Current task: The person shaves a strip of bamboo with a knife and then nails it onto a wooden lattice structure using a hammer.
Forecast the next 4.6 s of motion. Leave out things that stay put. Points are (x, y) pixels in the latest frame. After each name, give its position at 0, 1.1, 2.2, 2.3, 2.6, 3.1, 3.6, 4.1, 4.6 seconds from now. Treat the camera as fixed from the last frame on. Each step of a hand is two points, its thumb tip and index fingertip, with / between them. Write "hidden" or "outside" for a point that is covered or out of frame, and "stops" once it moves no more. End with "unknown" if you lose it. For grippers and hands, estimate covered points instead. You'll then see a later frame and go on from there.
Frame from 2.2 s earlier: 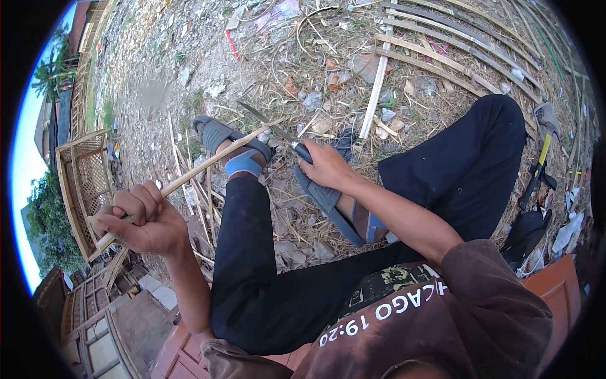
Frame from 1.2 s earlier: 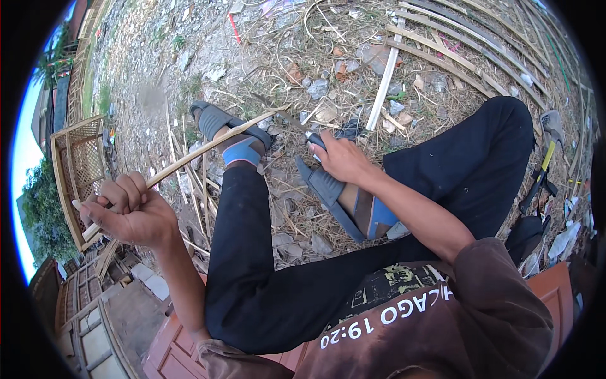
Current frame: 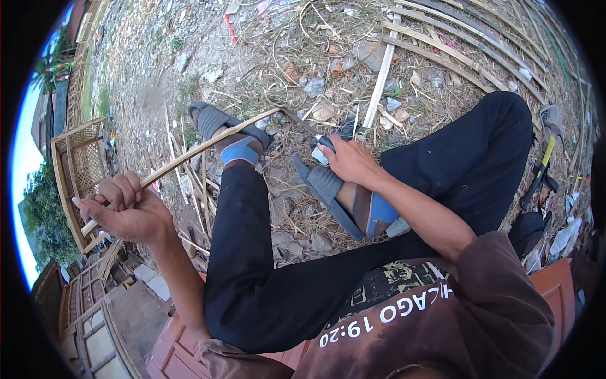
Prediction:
black-handled knife: (305, 126) (254, 140) (284, 118) (288, 119) (293, 120) (283, 125) (300, 128) (269, 134) (286, 129)
left hand: (78, 206)/(114, 212) (92, 219)/(110, 225) (99, 214)/(117, 220) (95, 216)/(114, 222) (98, 214)/(116, 220) (95, 214)/(111, 220) stops
right hand: (321, 142)/(332, 141) (281, 166)/(294, 162) (291, 156)/(301, 153) (296, 145)/(307, 145) (306, 136)/(319, 139) (308, 146)/(321, 150) (315, 145)/(329, 149) (310, 152)/(319, 151) (305, 142)/(317, 155)

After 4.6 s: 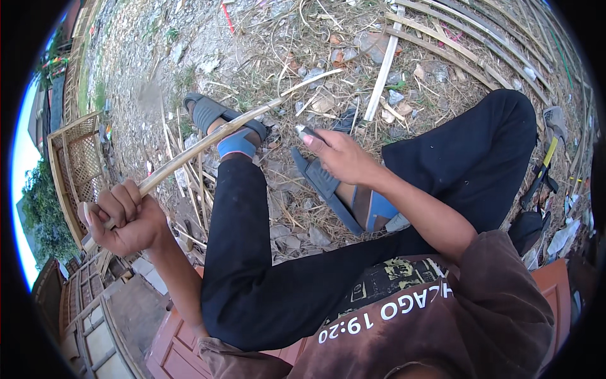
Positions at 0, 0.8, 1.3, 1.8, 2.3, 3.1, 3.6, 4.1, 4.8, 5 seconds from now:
bamboo strip: (180, 159) (181, 160) (187, 154) (181, 162) (186, 153) (197, 154) (199, 151) (195, 148) (189, 149) (187, 150)
black-handled knife: (292, 123) (303, 127) (228, 143) (272, 119) (228, 141) (240, 133) (259, 113) (274, 123) (283, 112) (256, 134)
left hand: (92, 209)/(108, 219) (94, 207)/(103, 210) (101, 221)/(102, 212) (107, 230)/(108, 223) (101, 218)/(104, 214) (136, 230)/(118, 225) (139, 233)/(118, 230) (119, 228)/(107, 223) (107, 222)/(104, 216) (107, 220)/(104, 214)
right hand: (311, 137)/(322, 151) (322, 140)/(332, 143) (268, 157)/(280, 151) (288, 144)/(302, 140) (263, 161)/(278, 157) (285, 137)/(294, 137) (286, 122)/(300, 124) (293, 137)/(299, 136) (297, 133)/(308, 138) (290, 145)/(302, 150)

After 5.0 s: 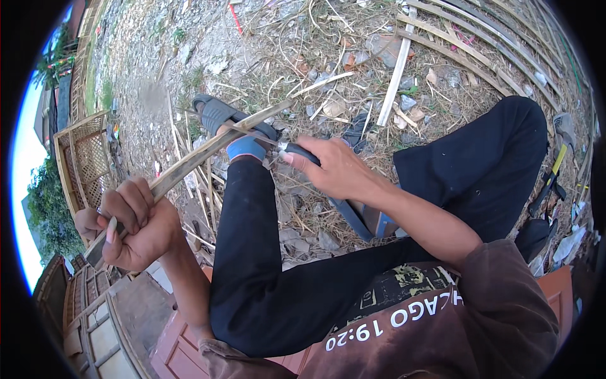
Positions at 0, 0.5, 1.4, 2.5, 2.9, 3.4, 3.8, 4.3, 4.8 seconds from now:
bamboo strip: (191, 160) (176, 176) (181, 163) (182, 156) (183, 163) (178, 160) (177, 161) (175, 162) (183, 160)
black-handled knife: (263, 139) (277, 126) (294, 130) (309, 116) (328, 113) (227, 161) (255, 140) (211, 155) (202, 166)
left hand: (111, 234)/(108, 228) (107, 230)/(105, 224) (107, 216)/(108, 215) (103, 214)/(105, 213) (106, 216)/(105, 215) (98, 203)/(101, 202) (97, 203)/(98, 201) (98, 201)/(98, 197) (109, 220)/(102, 214)
right hand: (298, 151)/(310, 155) (302, 135)/(316, 140) (307, 146)/(323, 152) (327, 136)/(340, 142) (338, 124)/(350, 131) (265, 184)/(286, 178) (267, 165)/(287, 165) (257, 164)/(277, 162) (240, 191)/(264, 185)

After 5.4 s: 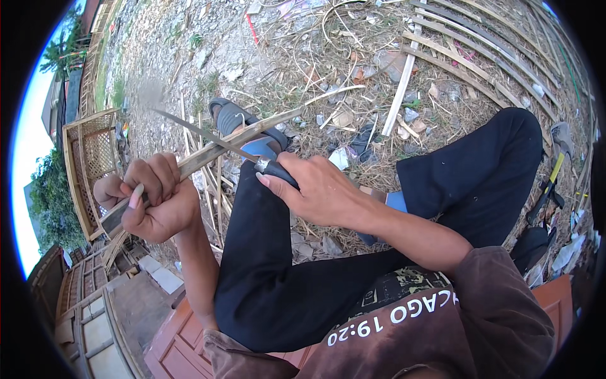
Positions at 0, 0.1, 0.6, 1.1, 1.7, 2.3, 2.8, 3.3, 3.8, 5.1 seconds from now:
bamboo strip: (208, 153) (210, 156) (206, 154) (211, 150) (206, 152) (207, 154) (202, 156) (193, 159) (196, 156) (287, 47)
black-handled knife: (237, 151) (271, 139) (264, 131) (256, 133) (294, 123) (283, 137) (295, 136) (318, 134) (309, 130) (503, 234)
left hand: (131, 195)/(123, 189) (130, 195)/(123, 190) (131, 196)/(123, 193) (138, 193)/(130, 187) (128, 197)/(122, 192) (130, 199)/(123, 196) (129, 196)/(123, 192) (126, 196)/(125, 193) (127, 192)/(126, 190) outside
right hand: (275, 175)/(294, 173) (282, 168)/(300, 170) (280, 160)/(298, 162) (293, 149)/(309, 151) (302, 149)/(319, 153) (314, 144)/(328, 148) (319, 151)/(332, 152) (337, 157)/(341, 142) (332, 152)/(339, 143) (496, 249)/(506, 243)

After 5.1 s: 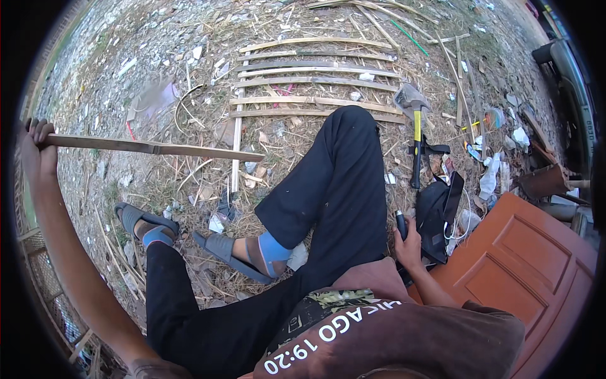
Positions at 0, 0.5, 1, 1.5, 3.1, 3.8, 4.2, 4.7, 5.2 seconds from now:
bamboo strip: (153, 149) (269, 90) (305, 83) (305, 123) (311, 132) stops
hammer with yellow and black handle: (417, 142) (417, 142) (417, 142) (417, 142) (417, 142) (418, 140) (429, 131) (397, 116) (338, 154)
left hand: (41, 107)/(49, 114) (135, 115)/(154, 106) (195, 84)/(204, 83) (227, 129)/(228, 133) (232, 143)/(228, 135) (230, 147)/(226, 139) (217, 137)/(215, 130) (314, 96)/(312, 67) (284, 143)/(282, 133)
right hand: (399, 228)/(407, 217) (404, 177)/(420, 156) (388, 99)/(388, 90) (392, 138)/(395, 125) (393, 144)/(405, 136) (414, 145)/(426, 141) (426, 137)/(432, 133) (408, 134)/(407, 116) (360, 168)/(350, 151)

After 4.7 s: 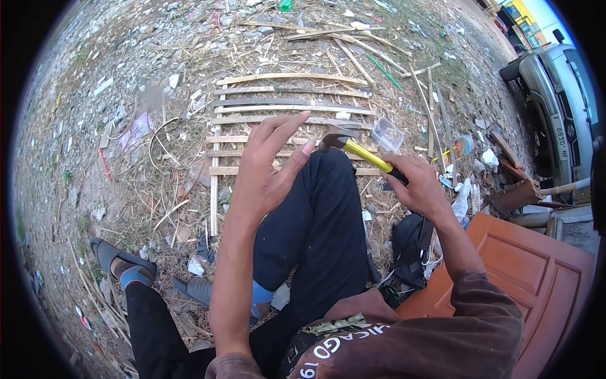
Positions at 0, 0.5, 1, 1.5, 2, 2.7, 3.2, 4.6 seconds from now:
hammer with yellow and black handle: (381, 164) (321, 207) (323, 205) (289, 209) (262, 160) (272, 171) (264, 174) (255, 180)
small metal nail: hidden (263, 181) (277, 184) (202, 179) (267, 174) (263, 178) (255, 178) (217, 173)
left hand: (303, 146)/(302, 116) (270, 193)/(268, 182) (277, 184)/(274, 183) (190, 169)/(193, 173) (260, 175)/(257, 180) (271, 181)/(268, 181) (248, 184)/(255, 172) (218, 168)/(216, 166)
right hand: (389, 178)/(388, 160) (344, 214)/(334, 199) (346, 213)/(336, 199) (303, 211)/(301, 200) (268, 163)/(268, 165) (277, 167)/(280, 173) (273, 168)/(274, 173) (256, 177)/(259, 182)

